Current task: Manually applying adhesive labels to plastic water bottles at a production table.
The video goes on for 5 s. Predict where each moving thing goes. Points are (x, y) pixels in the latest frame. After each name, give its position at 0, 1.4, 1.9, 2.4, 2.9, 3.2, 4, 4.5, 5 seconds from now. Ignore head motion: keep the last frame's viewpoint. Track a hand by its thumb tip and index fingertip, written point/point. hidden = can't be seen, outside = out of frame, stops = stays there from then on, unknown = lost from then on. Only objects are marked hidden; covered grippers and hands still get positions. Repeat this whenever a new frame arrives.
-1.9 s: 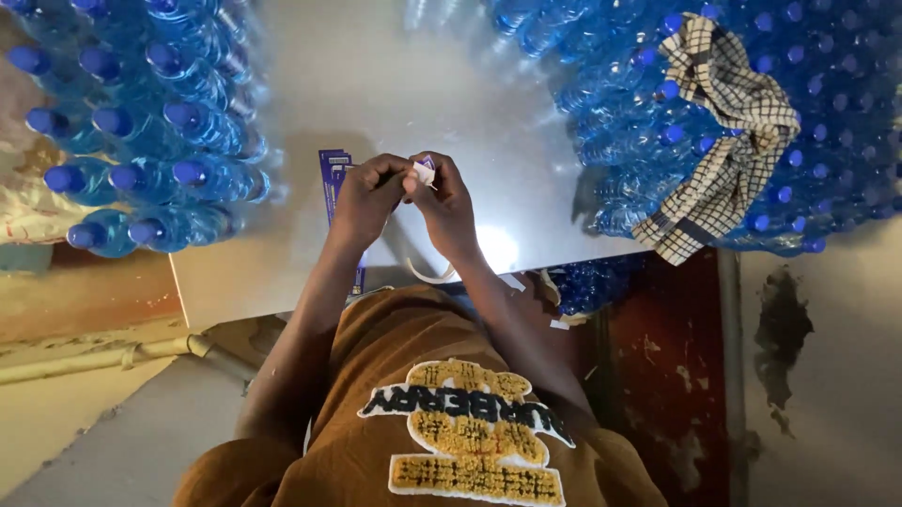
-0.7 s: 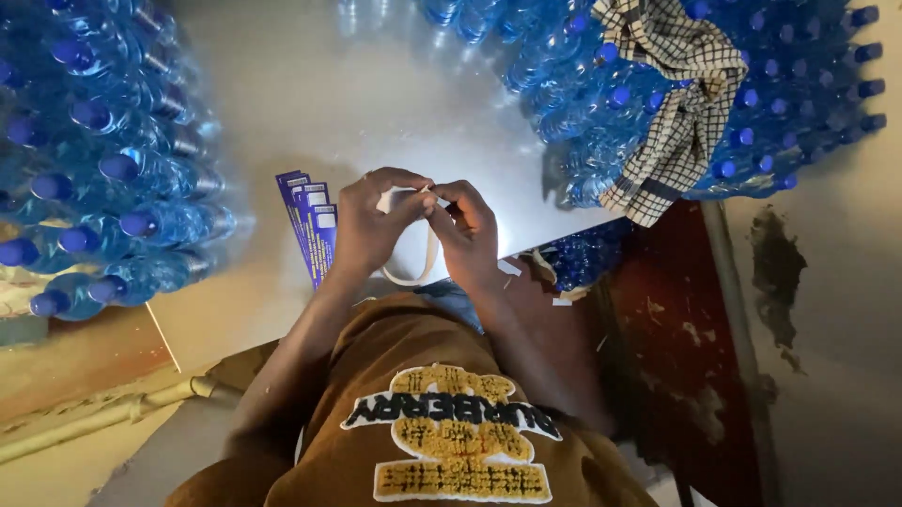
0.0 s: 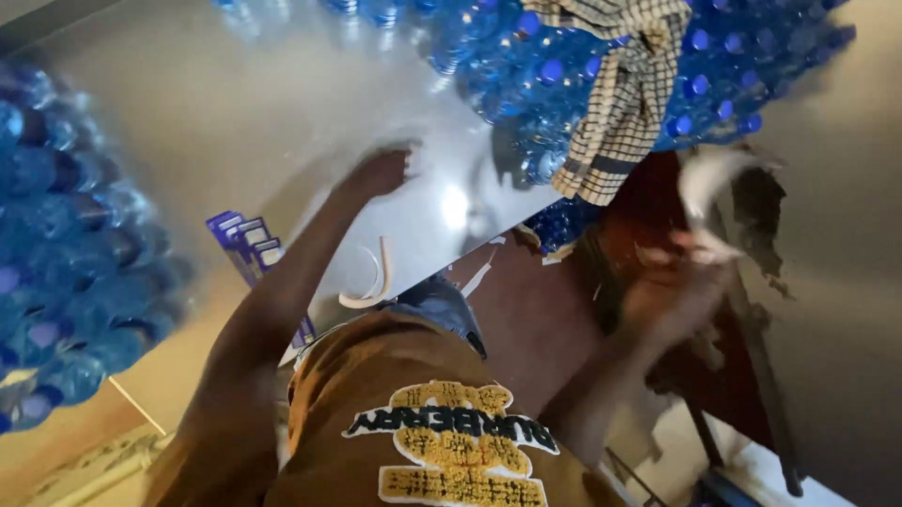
blue-capped water bottle: hidden (376, 197) (376, 197) (376, 197) (376, 197) (376, 197) (376, 197) (340, 205) (342, 185)
purple adhesive label: (709, 197) (356, 225) (364, 257) (358, 249) (356, 240) (355, 238) (343, 241) (326, 245) (318, 224)
left hand: (417, 175)/(418, 166) (356, 214)/(349, 206) (368, 249)/(356, 247) (356, 238)/(347, 244) (355, 220)/(339, 225) (356, 205)/(342, 209) (333, 220)/(324, 227) (320, 241)/(324, 242) (321, 219)/(314, 225)
right hand: (721, 252)/(701, 243) (393, 233)/(397, 215) (406, 249)/(412, 254) (410, 240)/(414, 254) (405, 235)/(407, 249) (405, 236)/(407, 250) (387, 235)/(385, 241) (361, 230)/(360, 231) (323, 165)/(330, 174)

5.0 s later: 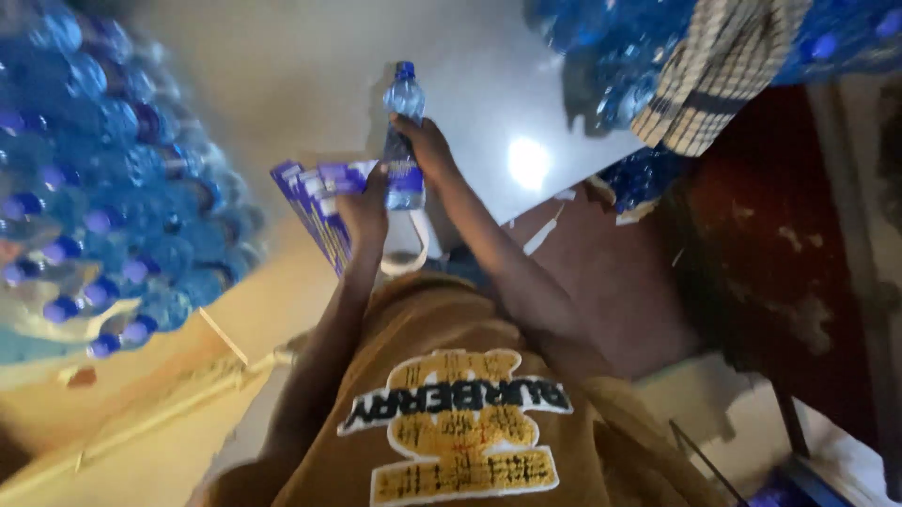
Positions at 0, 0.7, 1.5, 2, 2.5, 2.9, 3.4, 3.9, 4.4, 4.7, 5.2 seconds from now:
blue-capped water bottle: (404, 137) (457, 156) (292, 276) (213, 278) stops
purple adhesive label: (381, 177) (427, 223) hidden hidden hidden hidden hidden hidden hidden hidden hidden
purple adhesive label: (339, 233) (339, 233) (342, 241) (345, 245) (356, 237) (351, 242) (352, 239) (333, 225) (342, 189) (362, 212) (400, 200)
left hand: (383, 173)/(376, 179) (402, 189)/(391, 186) (327, 262)/(275, 253) (240, 264)/(196, 290) (291, 260)/(274, 265) (299, 193)/(290, 188) (305, 203)/(307, 195) (327, 196)/(335, 186) (352, 196)/(327, 178) (336, 191)/(329, 192) (391, 195)/(399, 196)
right hand: (386, 115)/(394, 125) (537, 71)/(429, 95) (286, 316)/(257, 257) (313, 230)/(304, 200) (340, 215)/(331, 189) (336, 192)/(336, 197) (341, 211)/(334, 191) (342, 194)/(334, 195) (341, 190)/(349, 197) (372, 189)/(374, 195) (405, 197)/(402, 208)

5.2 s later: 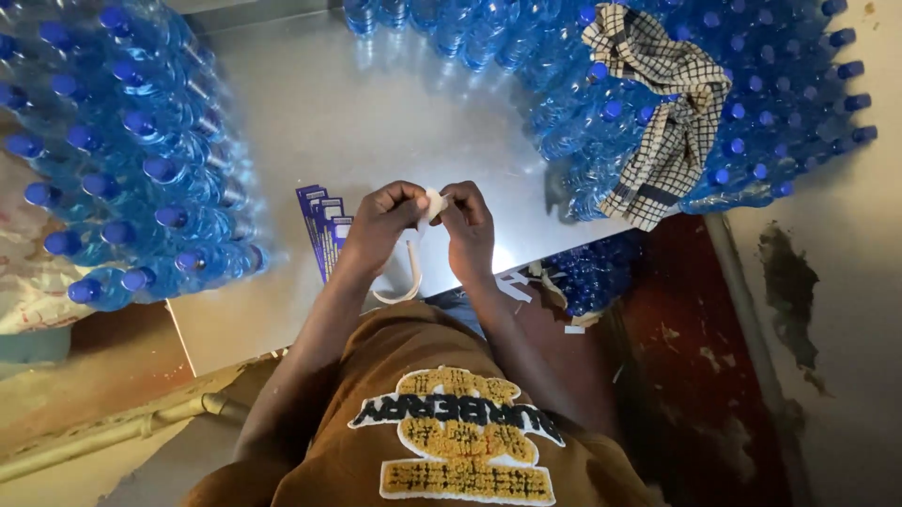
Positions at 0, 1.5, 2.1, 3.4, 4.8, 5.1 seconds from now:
purple adhesive label: (428, 210) (458, 229) (765, 278) (447, 225) (443, 236) (440, 237)
left hand: (427, 199)/(431, 202) (471, 213)/(467, 210) (450, 280)/(447, 279) (449, 211)/(438, 210) (457, 218)/(442, 213) (453, 220)/(437, 214)
right hand: (443, 196)/(438, 205) (467, 224)/(468, 222) (822, 341)/(797, 345) (477, 244)/(492, 233) (480, 251)/(474, 261) (479, 250)/(472, 261)

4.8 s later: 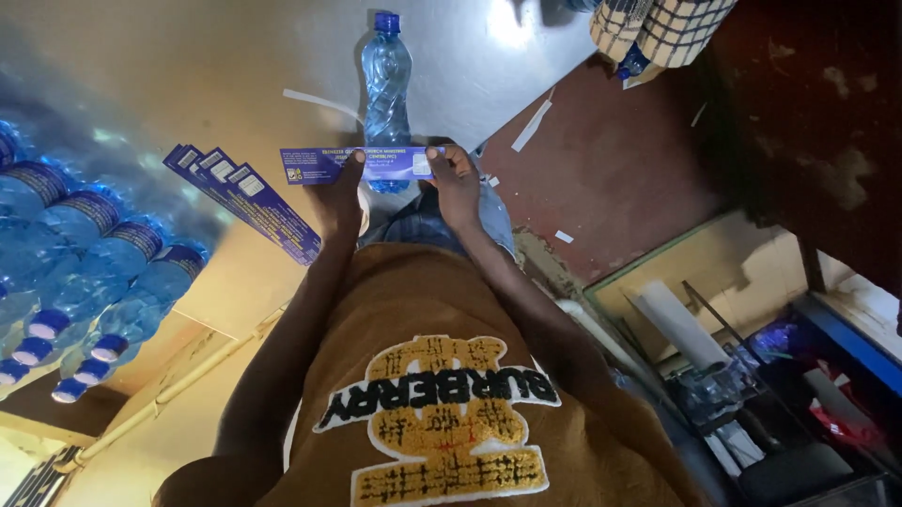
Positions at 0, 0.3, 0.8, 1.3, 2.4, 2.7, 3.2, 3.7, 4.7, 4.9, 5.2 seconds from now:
blue-capped water bottle: (386, 101) (386, 101) (386, 101) (350, 108) (433, 161) (457, 294) (251, 323) (197, 361) (157, 357) stops
purple adhesive label: (365, 165) (363, 164) (360, 162) (340, 154) (368, 250) (412, 344) hidden hidden hidden hidden hidden
purple adhesive label: (275, 214) (275, 214) (275, 214) (275, 214) (275, 214) (275, 214) (275, 214) (275, 214) (301, 209) (300, 203) (263, 236)
left hand: (366, 145)/(340, 149) (365, 142)/(338, 143) (338, 133)/(338, 145) (333, 145)/(342, 152) (380, 248)/(336, 224) (378, 308)/(360, 292) (322, 294)/(229, 276) (217, 328)/(188, 353) (249, 263)/(236, 260) (223, 230)/(202, 229) (187, 203)/(183, 184)
right hand: (431, 148)/(430, 160) (428, 146)/(428, 160) (403, 144)/(404, 153) (362, 162)/(376, 140) (550, 109)/(391, 55) (591, 220)/(426, 212) (273, 359)/(230, 261) (248, 332)/(214, 280) (282, 189)/(254, 168) (283, 183)/(251, 150) (254, 202)/(246, 192)

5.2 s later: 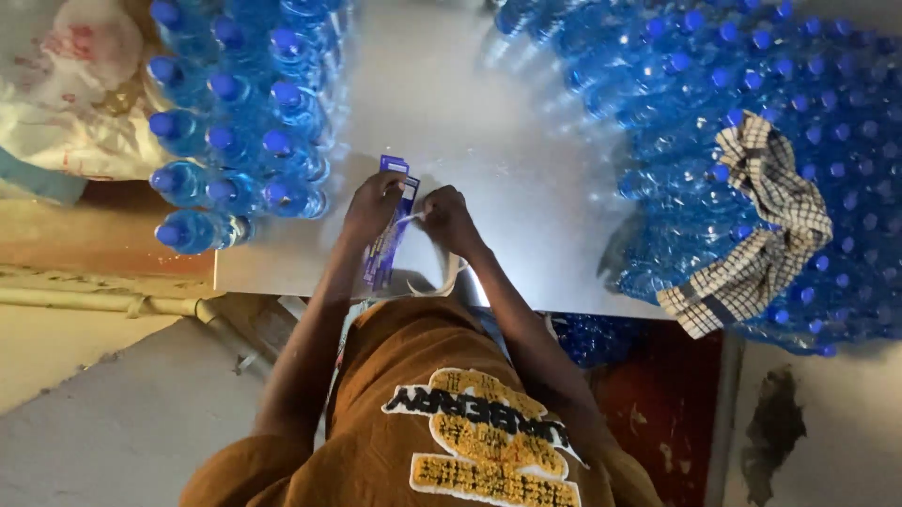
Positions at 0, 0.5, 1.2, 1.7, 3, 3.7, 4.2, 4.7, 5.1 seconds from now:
blue-capped water bottle: hidden hidden (687, 186) (687, 186) (687, 186) (691, 177) (529, 237) (525, 223) (525, 223)
purple adhesive label: (395, 237) (478, 211) (522, 258) (557, 240) (666, 334) (753, 295) (648, 209) (515, 227) (521, 239)
left hand: (401, 180)/(405, 172) (489, 182)/(481, 175) (533, 218)/(530, 215) (525, 216)/(533, 224) (542, 216)/(531, 220) (661, 195)/(665, 156) (532, 243)/(521, 212) (507, 225)/(500, 225) (517, 231)/(515, 225)
right hand: (418, 216)/(425, 208) (503, 199)/(496, 196) (556, 228)/(548, 234) (563, 243)/(574, 229) (689, 365)/(691, 361) (726, 361)/(705, 347) (625, 248)/(616, 246) (526, 262)/(539, 261) (543, 265)/(538, 278)

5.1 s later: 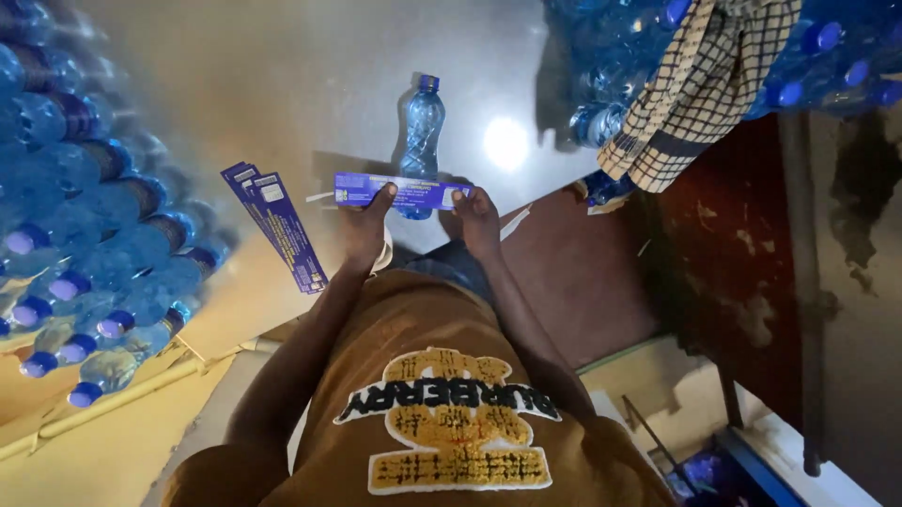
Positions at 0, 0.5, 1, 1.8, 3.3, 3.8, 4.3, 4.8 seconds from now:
blue-capped water bottle: (420, 145) (420, 145) (420, 145) (420, 145) (382, 118) (438, 108) (439, 142) (368, 174)
purple adhesive label: (403, 193) (405, 199) (407, 197) (405, 195) (362, 169) (393, 176) (404, 226) hidden
left hand: (395, 185)/(387, 181) (399, 187)/(386, 182) (400, 186)/(388, 184) (397, 183)/(389, 182) (373, 165)/(359, 160) (406, 171)/(396, 150) (375, 200)/(376, 191) (386, 267)/(306, 227)
right hand: (457, 191)/(462, 205) (462, 194)/(462, 204) (463, 191)/(462, 205) (456, 190)/(455, 199) (385, 79)/(395, 76) (465, 86)/(432, 70) (514, 112)/(410, 90) (423, 174)/(327, 140)

